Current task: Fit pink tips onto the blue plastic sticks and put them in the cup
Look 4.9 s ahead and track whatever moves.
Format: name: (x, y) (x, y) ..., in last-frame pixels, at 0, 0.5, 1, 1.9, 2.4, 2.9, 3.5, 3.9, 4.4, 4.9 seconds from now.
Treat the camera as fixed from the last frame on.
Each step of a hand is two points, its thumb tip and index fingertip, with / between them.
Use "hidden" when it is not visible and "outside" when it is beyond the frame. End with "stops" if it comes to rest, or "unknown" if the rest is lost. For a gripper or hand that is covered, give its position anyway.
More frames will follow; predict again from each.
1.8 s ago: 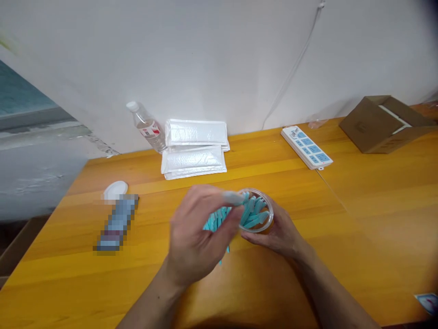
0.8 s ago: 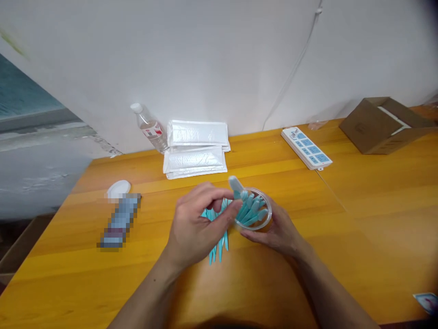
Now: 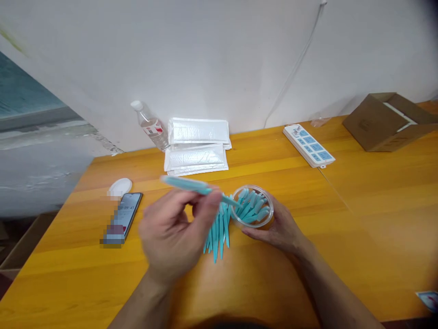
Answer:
blue plastic stick: hidden (196, 218) (206, 186) hidden hidden hidden hidden hidden hidden hidden
blue plastic stick: hidden hidden hidden (201, 223) (201, 223) (181, 188) hidden hidden hidden hidden
blue plastic stick: hidden hidden hidden hidden hidden (199, 207) (196, 209) (209, 187) hidden hidden
blue plastic stick: hidden hidden hidden hidden hidden hidden hidden hidden (213, 229) (199, 193)
left hand: (214, 196)/(213, 201) (207, 214)/(198, 226) (217, 202)/(218, 200) (188, 197)/(187, 202) (201, 205)/(194, 218) (190, 199)/(187, 197) (197, 204)/(193, 212) (213, 200)/(213, 195) (215, 216)/(207, 226) (196, 196)/(194, 195)

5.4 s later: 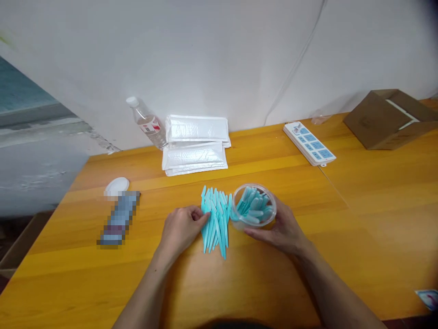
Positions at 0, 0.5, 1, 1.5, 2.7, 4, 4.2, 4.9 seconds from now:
blue plastic stick: (206, 219) (176, 185) hidden hidden hidden hidden hidden hidden
blue plastic stick: hidden (201, 209) (201, 209) (196, 186) hidden hidden hidden hidden
blue plastic stick: hidden hidden hidden hidden hidden hidden (202, 212) (231, 182)
left hand: (207, 213)/(200, 224) (179, 192)/(178, 192) (199, 193)/(193, 205) (201, 196)/(200, 200) (239, 199)/(241, 195) (235, 205)/(237, 201) (203, 205)/(199, 215) (231, 198)/(231, 196)

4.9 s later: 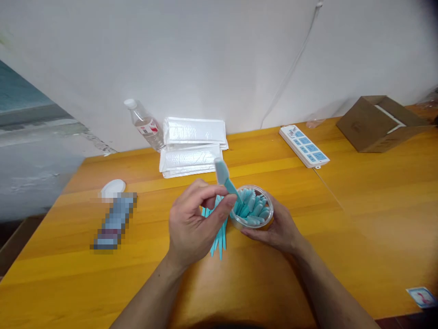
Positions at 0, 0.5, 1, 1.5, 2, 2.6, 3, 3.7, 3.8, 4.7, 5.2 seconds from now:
blue plastic stick: hidden hidden (202, 220) (202, 220) (197, 208) hidden hidden hidden hidden hidden hidden
blue plastic stick: hidden hidden hidden hidden hidden hidden hidden hidden hidden (212, 217) (190, 192)
left hand: (229, 199)/(229, 197) (204, 216)/(200, 225) (202, 216)/(198, 226) (206, 207)/(206, 207) (198, 210)/(197, 218) (206, 206)/(201, 214) (202, 209)/(200, 214) (219, 209)/(217, 209) (217, 217)/(209, 227) (209, 213)/(205, 222) (211, 203)/(208, 200)

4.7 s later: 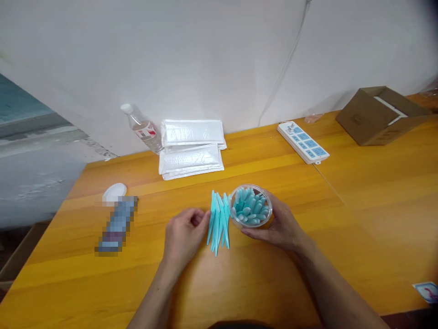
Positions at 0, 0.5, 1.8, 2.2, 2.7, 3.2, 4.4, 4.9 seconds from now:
blue plastic stick: (211, 218) (185, 193) hidden hidden hidden hidden hidden hidden
blue plastic stick: hidden hidden (209, 229) (234, 198) hidden hidden hidden hidden
blue plastic stick: hidden hidden hidden hidden (211, 215) (220, 192) hidden hidden
blue plastic stick: hidden hidden hidden hidden hidden hidden (216, 214) (206, 214)
left hand: (207, 213)/(204, 222) (207, 204)/(204, 201) (207, 219)/(206, 228) (226, 210)/(231, 204) (211, 213)/(209, 220) (229, 205)/(228, 206) (219, 218)/(214, 226) (208, 210)/(208, 214)

